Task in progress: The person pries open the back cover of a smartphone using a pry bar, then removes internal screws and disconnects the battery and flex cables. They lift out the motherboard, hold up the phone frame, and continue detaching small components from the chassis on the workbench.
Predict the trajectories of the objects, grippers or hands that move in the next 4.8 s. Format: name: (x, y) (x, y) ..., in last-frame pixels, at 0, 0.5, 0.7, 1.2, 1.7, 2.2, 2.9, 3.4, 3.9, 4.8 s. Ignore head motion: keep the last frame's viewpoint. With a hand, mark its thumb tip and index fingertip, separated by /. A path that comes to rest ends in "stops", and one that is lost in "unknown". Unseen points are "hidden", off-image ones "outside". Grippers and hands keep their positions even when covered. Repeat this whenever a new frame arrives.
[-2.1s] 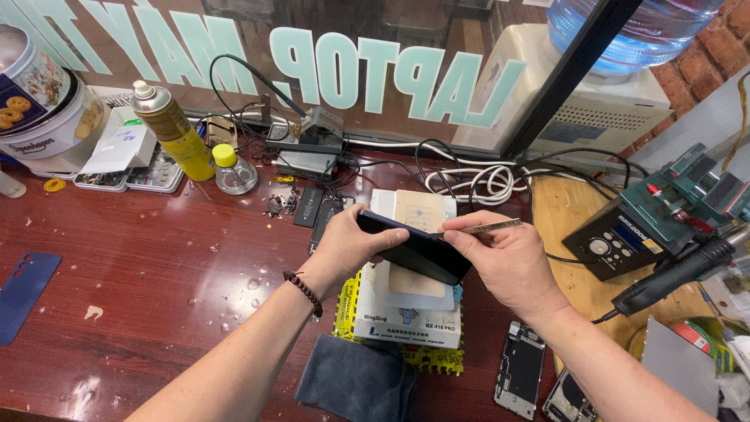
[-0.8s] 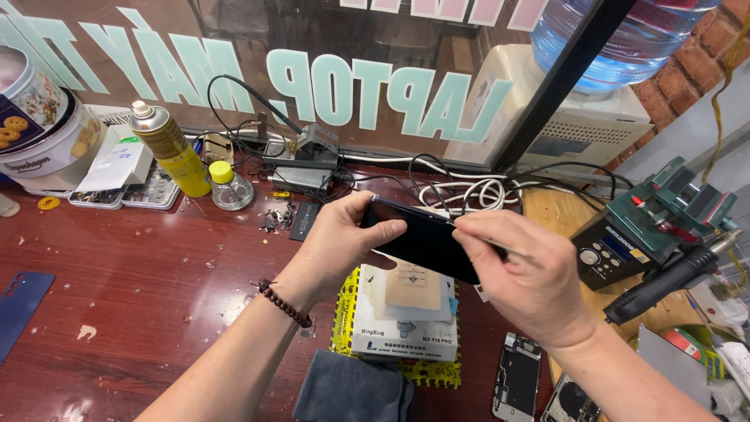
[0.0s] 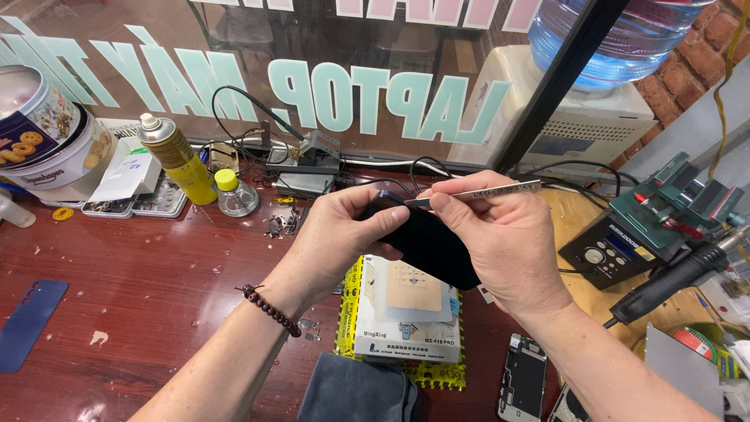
smartphone body with screen and battery: (428, 244) (422, 256) (417, 241) (414, 243) (422, 236) (432, 241) (424, 247) (407, 256) (412, 260) (407, 247)
dark phone midframe: (412, 209) (405, 218) (413, 205) (424, 213) (437, 213) (438, 214) (434, 232) (430, 262) (413, 249) (407, 240)
flat metal pry tool: (475, 195) (464, 211) (486, 194) (505, 215) (560, 204) (519, 218) (511, 243) (491, 259) (483, 254) (468, 233)
left hand: (401, 213)/(410, 205) (417, 234)/(414, 230) (418, 230)/(406, 218) (426, 236)/(417, 222) (437, 237)/(423, 227) (446, 235)/(429, 236) (445, 266)/(416, 252) (438, 283)/(421, 255) (416, 268)/(394, 246) (405, 256)/(396, 239)
right hand: (438, 196)/(432, 189) (425, 221)/(422, 216) (452, 204)/(444, 199) (468, 218)/(462, 217) (526, 202)/(520, 198) (483, 214)/(479, 206) (478, 235)/(472, 233) (459, 260)/(455, 256) (452, 257)/(447, 255) (435, 280)/(425, 263)

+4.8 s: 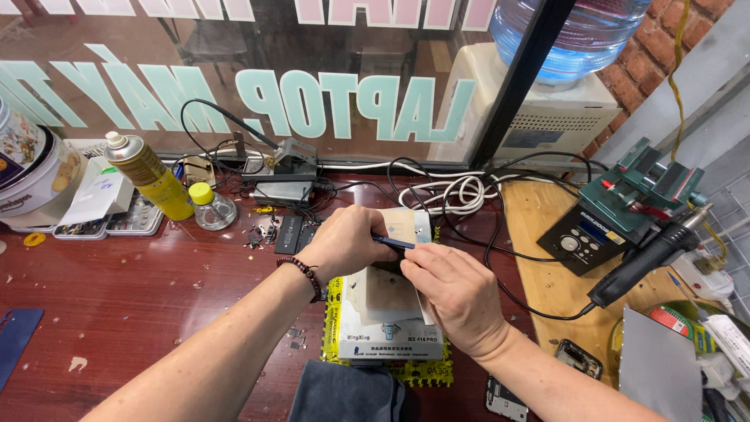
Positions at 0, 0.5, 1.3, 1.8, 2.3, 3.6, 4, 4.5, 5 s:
smartphone body with screen and battery: (390, 249) (399, 258) (388, 238) (387, 250) (389, 253) (403, 263) (403, 263) (396, 267) (389, 266)
dark phone midframe: (390, 241) (395, 245) (394, 223) (393, 245) (423, 240) (215, 306) (203, 304) (194, 305) (194, 305)
flat metal pry tool: (448, 230) (440, 220) (429, 226) (427, 246) (460, 237) (424, 245) (471, 230) (451, 269) (452, 261)
orange flex cable: hidden hidden hidden hidden (399, 264) (410, 274) (410, 274) (406, 276) (399, 274)
left hand: (389, 257)/(379, 241) (391, 263)/(381, 241) (381, 234)/(345, 234) (384, 241)/(379, 222) (368, 233)/(400, 237) (206, 308)/(211, 310) (204, 282)/(179, 279) (385, 278)/(372, 270) (382, 282)/(361, 266)
right hand: (418, 279)/(407, 263) (415, 233)/(413, 230) (408, 238)/(416, 241) (406, 267)/(395, 262) (436, 248)/(437, 258) (425, 252)/(410, 256) (458, 238)/(460, 245) (427, 280)/(425, 278) (430, 275)/(437, 265)

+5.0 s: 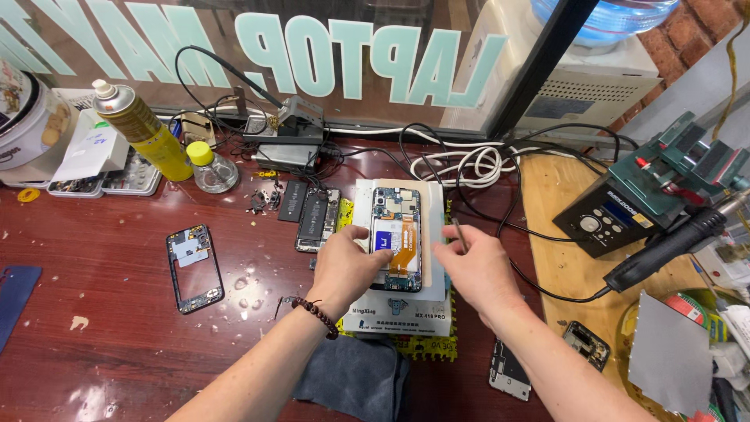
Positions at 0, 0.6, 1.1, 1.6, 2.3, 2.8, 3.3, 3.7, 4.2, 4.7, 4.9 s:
smartphone body with screen and battery: (396, 238) (391, 234) (392, 232) (396, 233) (385, 238) (386, 239) (386, 238) (387, 239) (403, 217) (419, 217) (422, 218)
flat metal pry tool: (461, 236) (454, 229) (442, 233) (433, 235) (452, 192) (473, 186) (442, 189) (475, 199) (448, 186) (456, 187) (458, 187)
orange flex cable: (407, 247) (401, 244) (403, 242) (407, 243) (398, 244) (399, 245) (399, 245) (400, 246) (417, 230) (429, 236) (433, 244)
left hand: (387, 254)/(365, 237) (372, 238)/(359, 228) (382, 243)/(370, 234) (386, 236)/(367, 225) (374, 240)/(369, 235) (377, 241)/(371, 234) (380, 241)/(374, 235) (379, 242)/(373, 234) (393, 229)/(393, 211) (417, 230)/(417, 205) (421, 232)/(422, 206)
right hand: (437, 249)/(444, 238) (428, 240)/(436, 236) (424, 238)/(431, 227) (423, 238)/(425, 219) (427, 198)/(439, 192) (455, 183)/(456, 183) (429, 200)/(440, 201) (456, 202)/(460, 204) (424, 205)/(422, 183) (428, 196)/(433, 165) (431, 196)/(440, 167)

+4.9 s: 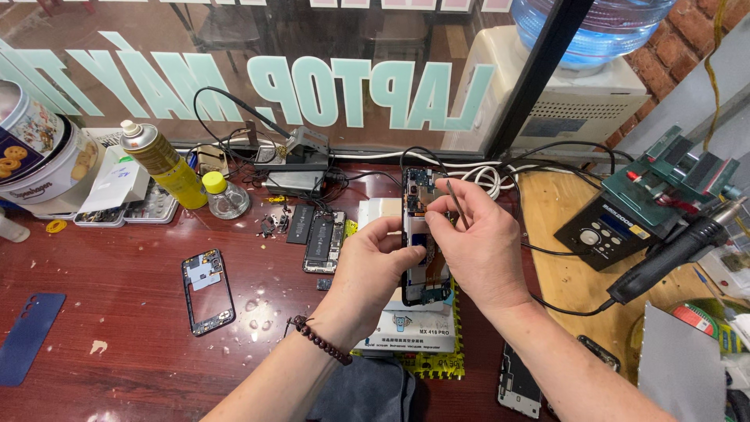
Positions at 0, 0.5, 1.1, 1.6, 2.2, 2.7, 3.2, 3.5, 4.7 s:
smartphone body with screen and battery: (423, 236) (431, 241) (429, 242) (418, 232) (423, 226) (407, 239) stops
flat metal pry tool: (458, 205) (467, 210) (469, 209) (458, 217) (460, 221) (486, 278) (420, 266) (278, 274) (263, 293)
orange flex cable: (435, 260) (440, 269) (443, 255) (432, 245) (437, 236) (417, 247) stops
left hand: (424, 250)/(425, 225) (431, 256)/(429, 233) (414, 252)/(417, 232) (404, 239)/(410, 221) (413, 252)/(425, 240) (402, 258)/(406, 252) (421, 275)/(417, 276) (298, 286)/(292, 289) (412, 286)/(401, 275)
right hand: (432, 215)/(439, 187) (432, 219)/(441, 191) (453, 213)/(441, 212) (450, 223)/(437, 236) (458, 231)/(440, 234) (475, 266)/(465, 260) (425, 244)/(422, 252) (437, 244)/(431, 244) (430, 291)/(433, 269)

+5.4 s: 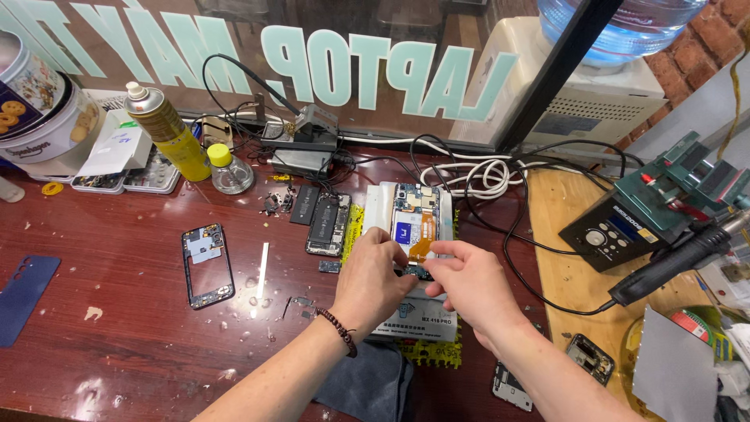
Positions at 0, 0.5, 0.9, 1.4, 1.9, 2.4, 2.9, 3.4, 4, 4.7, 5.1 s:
orange flex cable: (427, 237) (423, 242) (424, 240) (429, 231) (429, 232) (425, 239) (425, 231) (430, 220) (432, 221) (426, 236) (425, 234)
left hand: (413, 281)/(401, 268) (412, 282)/(400, 267) (412, 281)/(400, 266) (411, 283)/(399, 267) (412, 283)/(398, 268) (410, 281)/(397, 267) (413, 261)/(398, 241) (425, 218)/(425, 221) (404, 252)/(408, 236) (417, 255)/(411, 244) (415, 259)/(413, 248)
right hand: (429, 265)/(429, 251) (425, 260)/(428, 241) (428, 243)/(428, 239) (445, 232)/(440, 239) (443, 242)/(437, 250) (432, 257)/(433, 252) (432, 241)/(431, 244) (438, 221)/(432, 220) (455, 218)/(439, 196) (439, 214)/(429, 196) (436, 212)/(426, 200)

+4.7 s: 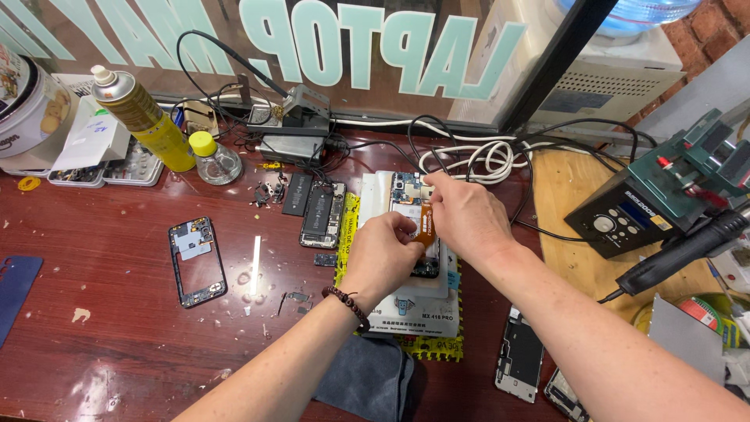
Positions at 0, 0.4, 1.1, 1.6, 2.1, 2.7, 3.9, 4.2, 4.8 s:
orange flex cable: (427, 227) (425, 225) (382, 210) (288, 233) (209, 253) stops
left hand: (417, 243)/(410, 231) (415, 247)/(413, 235) (372, 238)/(375, 232) (244, 244)/(236, 234) (418, 192)/(398, 188) (386, 260)/(397, 233) (402, 268)/(396, 253) (402, 270)/(393, 257) (322, 226)/(318, 225)
right hand: (439, 200)/(428, 181) (436, 198)/(426, 185) (461, 204)/(456, 188) (466, 230)/(462, 218) (434, 249)/(438, 225) (421, 280)/(426, 245) (428, 258)/(429, 244) (425, 248)/(422, 242) (436, 237)/(427, 227)

